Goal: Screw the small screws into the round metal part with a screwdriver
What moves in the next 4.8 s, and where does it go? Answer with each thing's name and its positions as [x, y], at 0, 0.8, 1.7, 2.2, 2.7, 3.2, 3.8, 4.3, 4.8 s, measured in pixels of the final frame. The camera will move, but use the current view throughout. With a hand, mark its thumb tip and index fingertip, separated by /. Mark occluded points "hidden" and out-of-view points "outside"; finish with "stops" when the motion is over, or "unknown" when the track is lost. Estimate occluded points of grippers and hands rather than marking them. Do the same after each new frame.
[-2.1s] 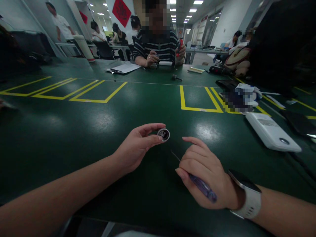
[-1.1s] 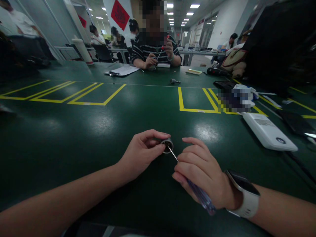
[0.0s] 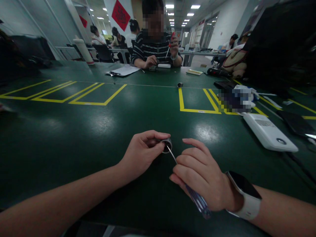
round metal part: [166, 145] [164, 145] [152, 122] [155, 127] [152, 124] stops
purple-handled screwdriver: [189, 188] [190, 185] [178, 126] [178, 134] [179, 129] [178, 127] [177, 124] [179, 126] [174, 128]
left hand: [168, 144]/[170, 139] [167, 143]/[169, 138] [160, 125]/[156, 122] [163, 127]/[156, 128] [160, 123]/[154, 126] [159, 124]/[156, 127] [157, 125]/[157, 127] [155, 126]/[156, 128] [159, 124]/[155, 126]
right hand: [172, 175]/[175, 178] [174, 174]/[174, 175] [171, 125]/[168, 123] [169, 134]/[166, 135] [172, 127]/[169, 128] [172, 126]/[169, 127] [171, 124]/[170, 124] [174, 124]/[174, 126] [168, 131]/[163, 130]

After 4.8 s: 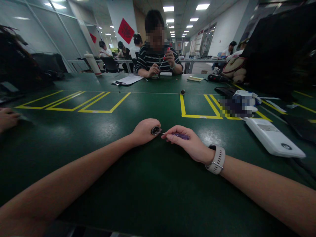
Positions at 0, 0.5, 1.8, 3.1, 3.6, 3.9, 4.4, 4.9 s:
purple-handled screwdriver: [175, 135] [176, 136] [175, 133] [175, 132] [175, 131] [176, 133] [177, 132] [180, 131]
left hand: [161, 130]/[157, 132] [160, 131]/[158, 132] [157, 127]/[156, 129] [158, 125]/[155, 128] [159, 127]/[156, 129] [159, 129]/[158, 131] stops
right hand: [169, 138]/[165, 136] [170, 134]/[165, 137] [170, 132]/[164, 133] [171, 131]/[165, 131] [172, 130]/[167, 131] [172, 131]/[167, 133] [176, 129]/[172, 132] [178, 128]/[175, 132]

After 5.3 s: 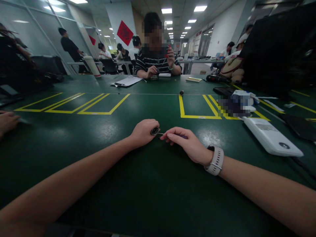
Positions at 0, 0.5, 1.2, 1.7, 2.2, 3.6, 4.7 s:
round metal part: [155, 131] [156, 133] [156, 133] [155, 133] [156, 134] [141, 115] [154, 132]
purple-handled screwdriver: [174, 135] [175, 136] [175, 139] [176, 133] [176, 134] [157, 154] [191, 151]
left hand: [159, 130]/[157, 132] [158, 132]/[157, 133] [158, 133]/[157, 135] [157, 132]/[157, 135] [157, 133]/[157, 136] [149, 114]/[143, 113] [163, 135]/[161, 126]
right hand: [168, 136]/[162, 137] [169, 136]/[164, 139] [169, 138]/[164, 140] [173, 130]/[167, 134] [171, 132]/[166, 137] [154, 159]/[147, 158] [184, 141]/[186, 160]

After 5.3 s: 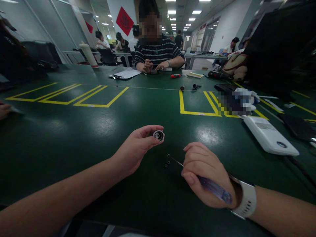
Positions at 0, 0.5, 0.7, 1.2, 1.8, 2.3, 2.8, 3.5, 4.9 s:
round metal part: [159, 136] [164, 143] [162, 144] [163, 145] [163, 144] [163, 145] [162, 143] [158, 127] [166, 146]
purple-handled screwdriver: [200, 179] [190, 176] [188, 177] [187, 175] [190, 176] [189, 175] [198, 160] [191, 148] [193, 172]
left hand: [163, 139]/[163, 129] [167, 147]/[170, 135] [168, 144]/[170, 137] [168, 143]/[171, 138] [167, 144]/[170, 136] [167, 142]/[168, 137] [165, 140]/[167, 135] [158, 128]/[161, 123] [169, 145]/[172, 138]
right hand: [184, 173]/[183, 181] [175, 168]/[174, 168] [175, 170]/[173, 171] [174, 169]/[171, 168] [176, 168]/[173, 168] [175, 169]/[172, 168] [188, 162]/[178, 157] [182, 141]/[181, 153] [178, 165]/[174, 164]

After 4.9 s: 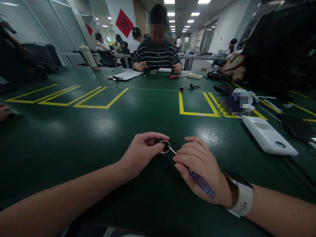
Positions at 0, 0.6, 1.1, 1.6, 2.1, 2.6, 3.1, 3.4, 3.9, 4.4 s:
round metal part: [165, 147] [159, 133] [157, 127] [163, 137] [168, 144] [164, 147] [158, 132] [153, 123] [152, 125] [153, 128]
purple-handled screwdriver: [191, 172] [194, 150] [188, 153] [196, 174] [194, 170] [193, 175] [195, 154] [187, 134] [176, 131] [175, 133]
small screw: [165, 167] [165, 167] [165, 167] [168, 149] hidden hidden hidden hidden hidden hidden
left hand: [168, 146]/[171, 139] [164, 140]/[161, 127] [156, 127]/[159, 122] [166, 139]/[164, 129] [169, 147]/[169, 138] [168, 145]/[170, 141] [165, 143]/[163, 124] [157, 128]/[157, 119] [160, 128]/[155, 127] [159, 128]/[156, 130]
right hand: [177, 166]/[173, 165] [188, 144]/[183, 156] [177, 147]/[177, 160] [182, 168]/[177, 171] [180, 165]/[176, 163] [179, 168]/[175, 167] [184, 152]/[178, 153] [177, 132]/[175, 135] [170, 130]/[164, 131] [166, 135]/[161, 133]

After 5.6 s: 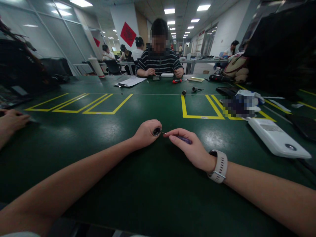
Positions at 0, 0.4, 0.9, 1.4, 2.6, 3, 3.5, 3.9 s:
right hand: [170, 138]/[165, 136] [173, 134]/[167, 134] [170, 138]/[165, 137] [173, 134]/[167, 134] [177, 132]/[174, 135] [178, 131]/[175, 137] [173, 133]/[169, 137] [170, 137]/[165, 138]

